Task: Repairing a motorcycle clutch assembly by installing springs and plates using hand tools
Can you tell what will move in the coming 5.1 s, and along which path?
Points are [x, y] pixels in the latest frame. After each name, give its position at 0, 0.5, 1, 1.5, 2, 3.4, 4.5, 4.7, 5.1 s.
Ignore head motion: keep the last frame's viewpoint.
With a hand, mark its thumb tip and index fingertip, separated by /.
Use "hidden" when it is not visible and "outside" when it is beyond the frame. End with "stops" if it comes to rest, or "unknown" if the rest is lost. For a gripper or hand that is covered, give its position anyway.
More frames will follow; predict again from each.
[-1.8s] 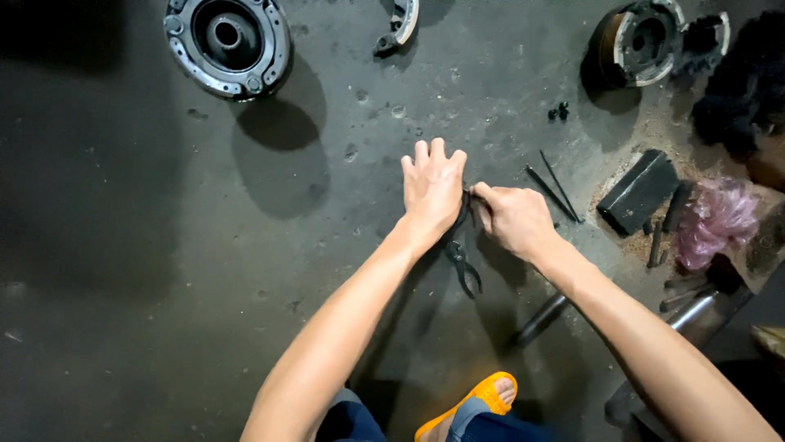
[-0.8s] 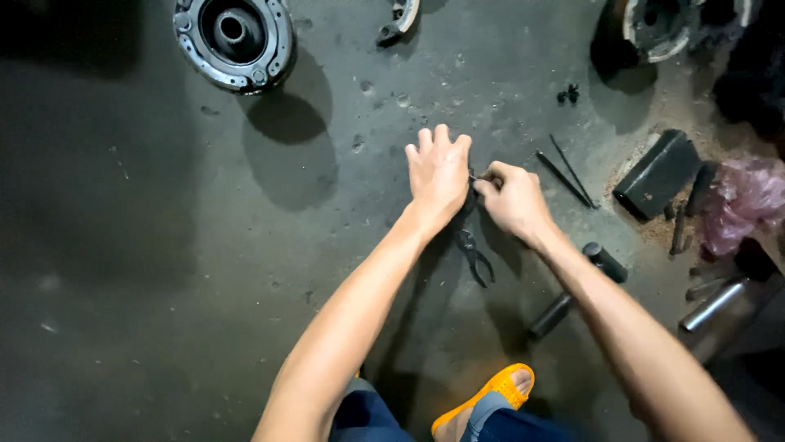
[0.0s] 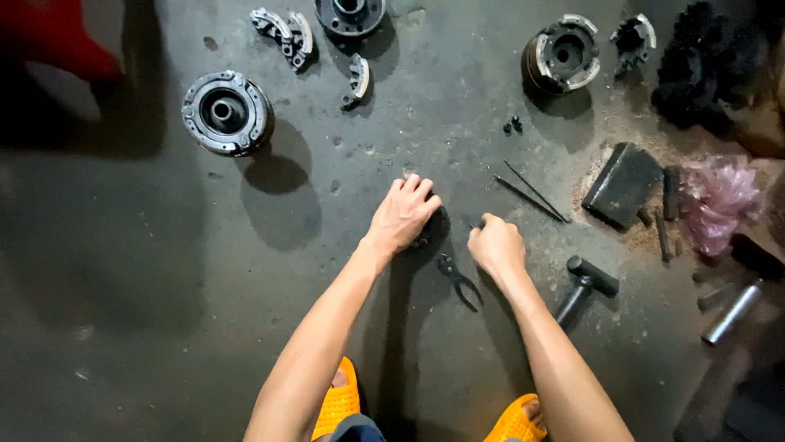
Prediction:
black-handled prying tool: [478, 226] [475, 228] [471, 231] [466, 233] [453, 214] [446, 198] [440, 195] [493, 184] [493, 186]
left hand: [430, 201]/[427, 205] [421, 188]/[423, 193] [406, 262]/[440, 201] [426, 242]/[401, 191] [434, 240]/[412, 192] [431, 198]/[428, 193] stops
right hand: [478, 232]/[482, 227] [478, 231]/[483, 221] [475, 239]/[480, 228] [465, 233]/[464, 224] [455, 220]/[451, 211] [448, 212]/[449, 207] [458, 209]/[446, 195] [468, 217]/[447, 197] [467, 216]/[447, 196]

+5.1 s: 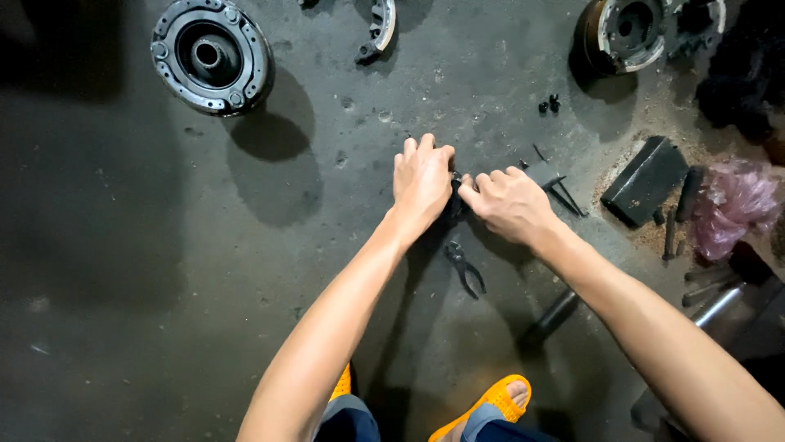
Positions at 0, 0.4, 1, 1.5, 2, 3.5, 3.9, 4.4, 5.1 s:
dark clutch shoe assembly: [449, 199] [453, 200] [447, 196] [450, 201] [441, 206] [433, 213] [426, 202] [426, 216] [431, 212]
black-handled prying tool: [530, 179] [466, 185] [533, 171] [571, 217] [575, 227] stops
black hammer: [558, 309] [558, 309] [558, 309] [558, 309] [582, 289] [522, 230] [518, 238] [518, 249] [518, 249]
thin metal ring plate with three tabs: hidden hidden hidden hidden [494, 248] [494, 248] [494, 248] [475, 178] [407, 138]
left hand: [448, 175]/[445, 170] [444, 171]/[445, 170] [448, 178]/[453, 174] [448, 178]/[449, 181] [393, 154]/[406, 138] [447, 246]/[439, 203] [421, 192]/[421, 169] [418, 213]/[409, 192] [421, 190]/[418, 180]
right hand: [485, 200]/[467, 177] [475, 189]/[472, 179] [520, 166]/[528, 174] [580, 235]/[604, 227] [570, 289]/[581, 291] [514, 247]/[537, 222] [491, 222]/[505, 214] [483, 176]/[481, 170] [467, 187]/[474, 184]

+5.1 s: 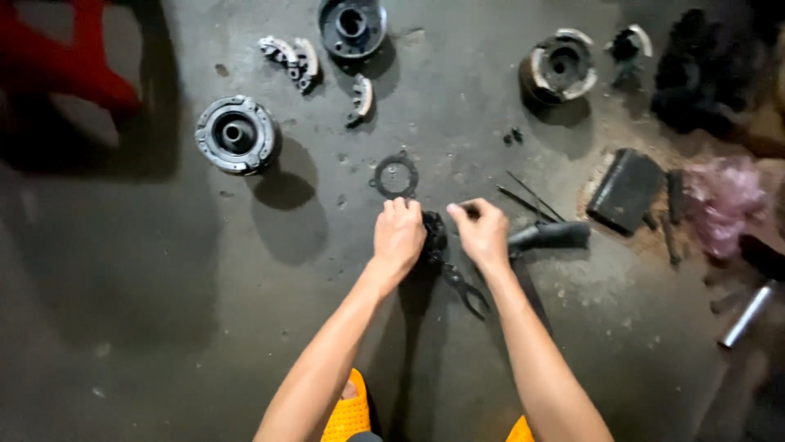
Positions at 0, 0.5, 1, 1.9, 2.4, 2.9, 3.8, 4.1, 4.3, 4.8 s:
dark clutch shoe assembly: [426, 238] [432, 240] [427, 236] [434, 232] [426, 234] [449, 224] [455, 240] [454, 229] [457, 219] [453, 232]
left hand: [414, 219]/[410, 211] [421, 234]/[401, 229] [411, 229]/[398, 231] [424, 235]/[414, 224] [414, 236]/[401, 223] [412, 214]/[411, 205] [451, 264]/[431, 203] [450, 259]/[418, 206] [453, 253]/[405, 223] [446, 270]/[415, 214]
right hand: [452, 211]/[460, 209] [443, 231]/[458, 212] [447, 233]/[457, 234] [439, 249]/[451, 233] [431, 240]/[450, 228] [452, 224]/[456, 211] [451, 231]/[451, 225] [458, 227]/[458, 226] [463, 225]/[464, 225] [446, 237]/[453, 234]

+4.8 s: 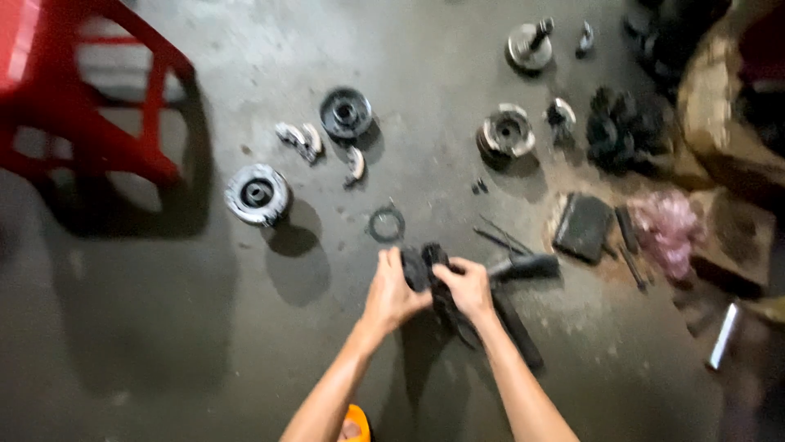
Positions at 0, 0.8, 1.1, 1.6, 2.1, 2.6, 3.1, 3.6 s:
dark clutch shoe assembly: [437, 264] [443, 289] [451, 265] [450, 261] [474, 250] [444, 264] [448, 275] [448, 275]
dark round clutch backing plate: [413, 269] [408, 257] [389, 292] [380, 273] [378, 271] [381, 275] [388, 290] [388, 290]
left hand: [433, 295]/[402, 249] [427, 274]/[406, 242] [379, 272]/[394, 287] [373, 275]/[367, 267] [402, 286]/[399, 279] [376, 288]/[372, 279] [349, 226]/[344, 253] [334, 186]/[330, 184]
right hand: [432, 271]/[438, 268] [448, 275]/[454, 273] [459, 262]/[470, 262] [458, 252]/[466, 259] [461, 246]/[474, 241] [433, 254]/[438, 249] [475, 175]/[477, 158] [504, 197]/[508, 188]

